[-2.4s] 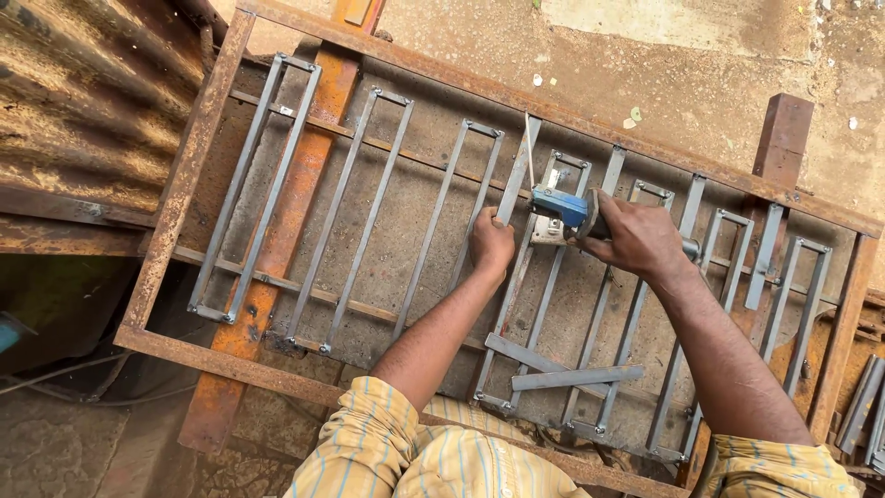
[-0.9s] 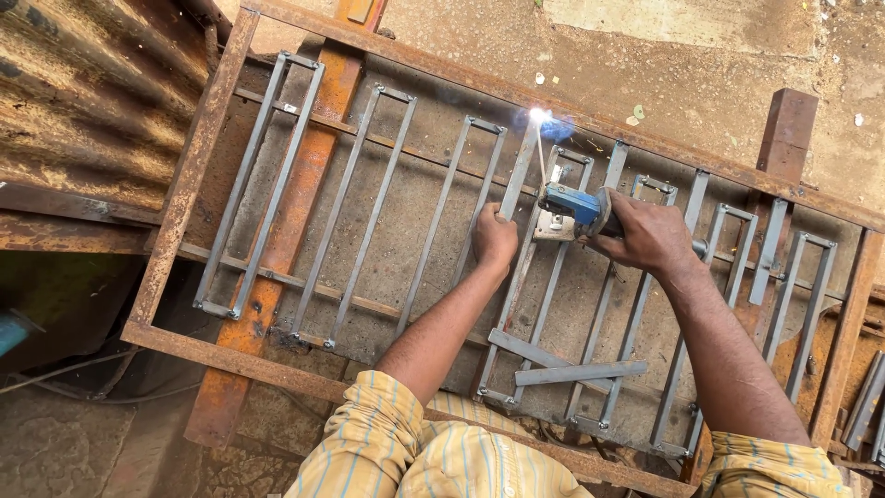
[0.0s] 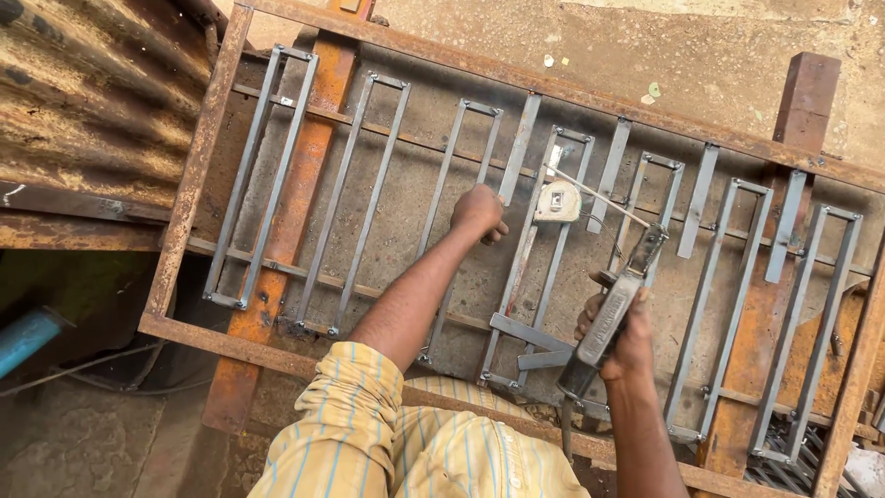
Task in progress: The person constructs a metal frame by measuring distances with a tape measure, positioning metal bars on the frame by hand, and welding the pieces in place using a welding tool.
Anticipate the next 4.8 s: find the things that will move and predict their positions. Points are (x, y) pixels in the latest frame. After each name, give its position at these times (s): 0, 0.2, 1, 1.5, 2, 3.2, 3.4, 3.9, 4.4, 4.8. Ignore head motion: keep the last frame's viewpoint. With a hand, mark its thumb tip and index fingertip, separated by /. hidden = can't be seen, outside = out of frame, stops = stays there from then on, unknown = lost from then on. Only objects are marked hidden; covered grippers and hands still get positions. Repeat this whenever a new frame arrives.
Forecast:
black and blue welding electrode holder: (608, 318) (583, 304) (579, 302) (578, 300) (672, 359) outside (791, 44) (724, 110) (742, 142) (742, 142)
green and white tape measure: (559, 202) (559, 202) (559, 202) (559, 202) (559, 202) (559, 202) (559, 202) (559, 202) (579, 190) (733, 221)
short flat steel bar: (553, 360) (553, 360) (553, 360) (553, 360) (553, 360) (553, 360) (553, 360) (553, 360) (553, 360) (616, 354)
left hand: (499, 201)/(500, 213) (500, 199)/(492, 215) (504, 199)/(493, 216) (496, 204)/(496, 218) (502, 195)/(494, 216) (357, 327)/(358, 326) (375, 342)/(374, 341) (410, 351)/(408, 346) (547, 338)/(545, 321) (548, 358)/(541, 345)
right hand: (647, 288)/(597, 282) (619, 278)/(580, 272) (612, 275)/(574, 269) (607, 271)/(572, 269) (697, 362)/(657, 325) outside (777, 97)/(852, 21) (712, 137)/(748, 83) (566, 209)/(560, 162) (721, 212)/(747, 179)

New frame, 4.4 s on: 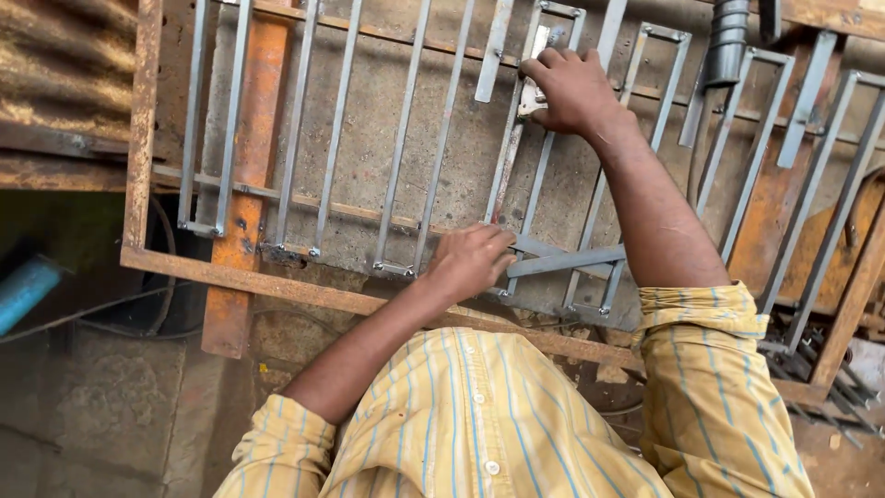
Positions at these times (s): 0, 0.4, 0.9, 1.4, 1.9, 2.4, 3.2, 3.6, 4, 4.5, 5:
green and white tape measure: (539, 94) (688, 95) (754, 393) (600, 272) (577, 274) (557, 272) (526, 232) (521, 228) (516, 224) stops
short flat steel bar: (577, 259) (584, 265) (572, 259) (375, 73) (394, 57) (394, 38) (391, 34) stops
left hand: (514, 257)/(511, 240) (518, 278)/(512, 266) (498, 287)/(509, 285) (361, 138)/(369, 115) (376, 122)/(378, 96) (380, 111)/(377, 81) (383, 104)/(379, 76) stops
right hand: (534, 123)/(526, 69) (680, 98)/(712, 57) (787, 430)/(766, 378) (659, 280)/(606, 245) (636, 280)/(587, 242) (612, 271)/(566, 237) (577, 223)/(532, 198) (572, 217)/(527, 196) (565, 212)/(521, 193) stops

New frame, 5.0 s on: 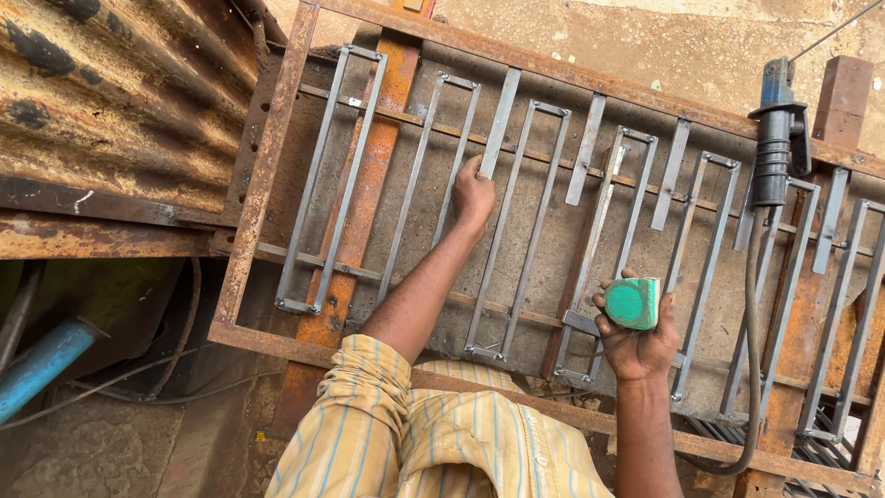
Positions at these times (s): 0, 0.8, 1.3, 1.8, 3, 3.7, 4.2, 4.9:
green and white tape measure: (632, 303) (519, 154) (648, 181) (600, 119) (600, 120) (590, 169) (587, 170) (593, 158)
left hand: (481, 179)/(478, 160) (486, 170)/(483, 153) (483, 172)/(479, 145) (480, 170)/(477, 145) (479, 167)/(473, 144) stops
right hand: (678, 292)/(628, 273) (518, 170)/(512, 146) (648, 188)/(627, 172) (604, 133)/(587, 120) (603, 133)/(588, 119) (593, 177)/(579, 166) (592, 184)/(576, 169) (588, 171)/(578, 158)

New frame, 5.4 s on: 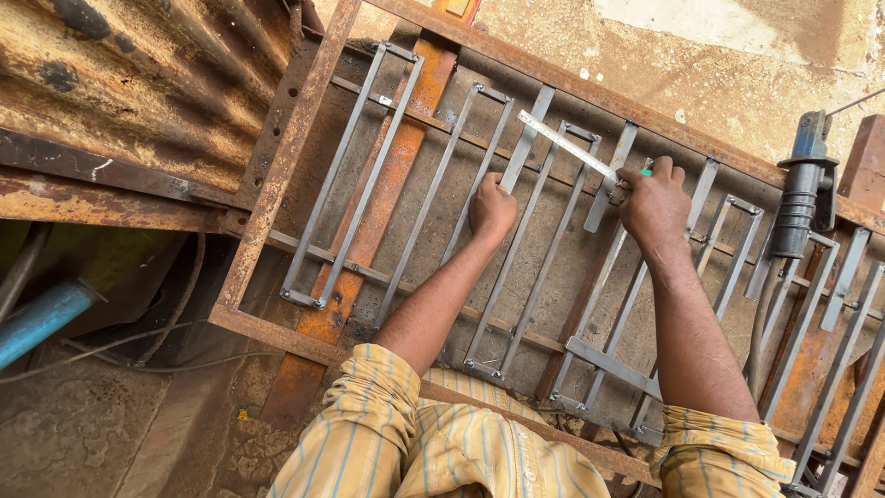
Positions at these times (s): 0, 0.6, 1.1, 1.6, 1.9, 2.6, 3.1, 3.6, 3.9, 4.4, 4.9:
green and white tape measure: (637, 180) (630, 161) (630, 155) (632, 160) (615, 199) (610, 204) (654, 182) (666, 167) (669, 157) (632, 155) (613, 198)
right hand: (631, 194)/(622, 176) (624, 180)/(616, 160) (632, 172)/(617, 153) (631, 179)/(617, 161) (613, 208)/(604, 197) (605, 219)/(599, 202) (636, 196)/(632, 184) (671, 179)/(654, 164) (667, 170)/(651, 154) (631, 171)/(618, 152) (609, 216)/(602, 198)

